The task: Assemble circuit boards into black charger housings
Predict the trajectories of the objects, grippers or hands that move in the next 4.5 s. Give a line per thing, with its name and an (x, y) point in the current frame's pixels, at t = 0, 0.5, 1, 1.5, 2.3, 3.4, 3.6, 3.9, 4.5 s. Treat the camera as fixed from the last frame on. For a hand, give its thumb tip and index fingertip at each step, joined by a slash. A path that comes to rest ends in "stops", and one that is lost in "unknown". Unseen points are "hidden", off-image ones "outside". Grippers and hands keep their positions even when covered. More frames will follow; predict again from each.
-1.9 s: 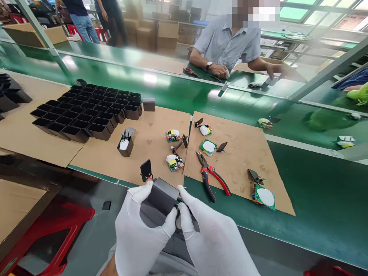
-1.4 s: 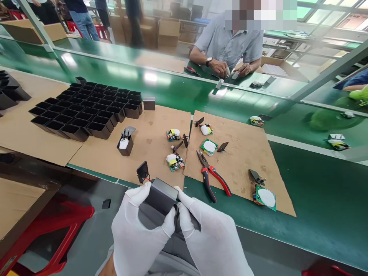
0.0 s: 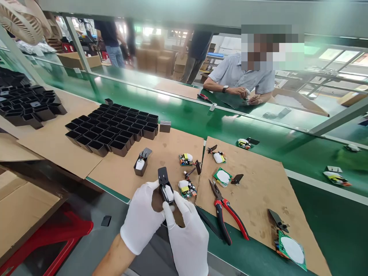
black charger housing with circuit board: (165, 195) (165, 192) (168, 199) (170, 206) (172, 202) (171, 203) (171, 203) (168, 202) (167, 203)
left hand: (162, 200)/(161, 182) (166, 192)/(161, 188) (167, 205)/(165, 190) (166, 215)/(168, 194) (169, 198)/(171, 195) unknown
right hand: (171, 206)/(175, 193) (168, 197)/(170, 185) (184, 195)/(178, 179) (174, 198)/(175, 186) (172, 201)/(170, 194) unknown

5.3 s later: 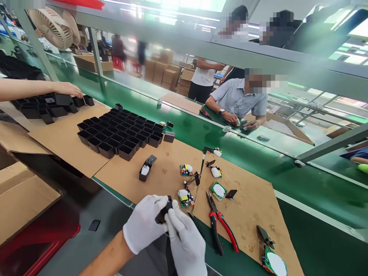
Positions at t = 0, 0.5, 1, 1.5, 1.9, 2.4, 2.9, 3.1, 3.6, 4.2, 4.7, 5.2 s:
black charger housing with circuit board: (164, 212) (162, 208) (160, 211) (161, 208) (162, 208) (163, 208) (165, 211) (167, 210) (162, 208) (162, 210) (162, 212) (182, 234)
left hand: (164, 212)/(170, 200) (160, 211)/(162, 195) (161, 210)/(165, 197) (159, 210)/(159, 196) (160, 210)/(160, 197) (158, 213)/(159, 190) (163, 208)/(165, 197) (163, 210)/(166, 196) (159, 208)/(163, 196) (162, 210)/(164, 196) (164, 216)/(157, 192) (188, 242)/(176, 208)
right hand: (174, 220)/(172, 206) (170, 217)/(167, 203) (169, 218)/(165, 203) (167, 214)/(163, 206) (168, 213)/(163, 205) (166, 212)/(164, 196) (165, 212)/(164, 197) (176, 213)/(171, 196) (165, 214)/(168, 200) (167, 220)/(164, 205) (172, 214)/(170, 209) unknown

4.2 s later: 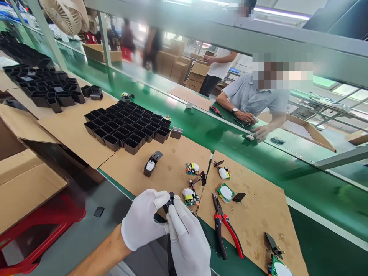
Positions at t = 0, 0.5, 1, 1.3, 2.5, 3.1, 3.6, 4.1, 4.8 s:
black charger housing with circuit board: (166, 206) (168, 208) (193, 235) (198, 221) (252, 122) (205, 130) stops
black charger housing with circuit board: (149, 167) (149, 167) (149, 167) (149, 167) (149, 167) (149, 167) (149, 167) (154, 170) (167, 194)
left hand: (167, 209)/(170, 196) (168, 214)/(163, 190) (194, 247)/(183, 210) (192, 232)/(190, 205) (218, 129)/(213, 126) unknown
right hand: (172, 219)/(169, 204) (177, 214)/(175, 209) unknown

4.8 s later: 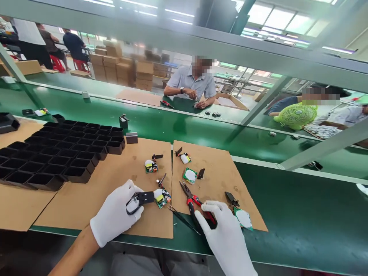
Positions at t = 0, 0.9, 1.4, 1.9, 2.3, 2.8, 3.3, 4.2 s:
black charger housing with circuit board: (135, 204) (162, 249) (161, 256) (164, 246) (177, 225) (183, 222) (179, 226) (179, 232)
red and black pliers: (195, 202) hidden hidden hidden (196, 238) (203, 227) (200, 230) (201, 236)
left hand: (138, 206)/(142, 199) (168, 235)/(169, 227) (158, 239)/(169, 229) (152, 232)/(167, 223) (168, 220)/(172, 220) (175, 213)/(178, 213) (171, 213)/(174, 216) (167, 217)/(172, 222)

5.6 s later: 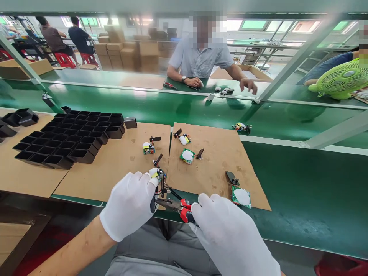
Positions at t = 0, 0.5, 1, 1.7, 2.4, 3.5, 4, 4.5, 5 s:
black charger housing with circuit board: (154, 202) (155, 204) (154, 204) (156, 206) (161, 205) (165, 244) outside outside outside
red and black pliers: (184, 210) (184, 208) (183, 211) (184, 211) (187, 212) (195, 242) (195, 272) (189, 272) (187, 275)
left hand: (147, 184)/(152, 186) (148, 189)/(152, 190) (146, 188)/(152, 190) (149, 190)/(154, 192) (150, 194)/(155, 199) (172, 270)/(170, 250) outside unknown
right hand: (199, 211)/(201, 224) (205, 209)/(200, 220) (200, 213)/(195, 216) (192, 215)/(186, 201) (187, 211)/(196, 217) (205, 221)/(208, 238) (206, 259)/(204, 253) (200, 258)/(191, 247) (197, 261)/(196, 255)

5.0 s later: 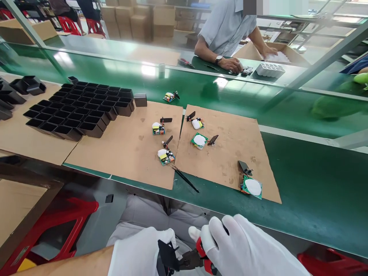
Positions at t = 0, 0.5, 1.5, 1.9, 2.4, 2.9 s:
black charger housing with circuit board: (166, 259) (166, 259) (162, 191) (144, 186) (142, 200) (137, 191)
red and black pliers: (201, 255) (200, 255) (199, 197) (224, 183) (201, 167) (198, 163)
left hand: (172, 270)/(171, 260) (164, 275)/(163, 260) (168, 185)/(164, 186) (144, 171)/(149, 184) (140, 182)/(150, 195) (132, 181)/(146, 176)
right hand: (209, 243)/(205, 236) (207, 242)/(201, 232) (212, 193)/(215, 209) (224, 180)/(237, 197) (196, 175)/(207, 172) unknown

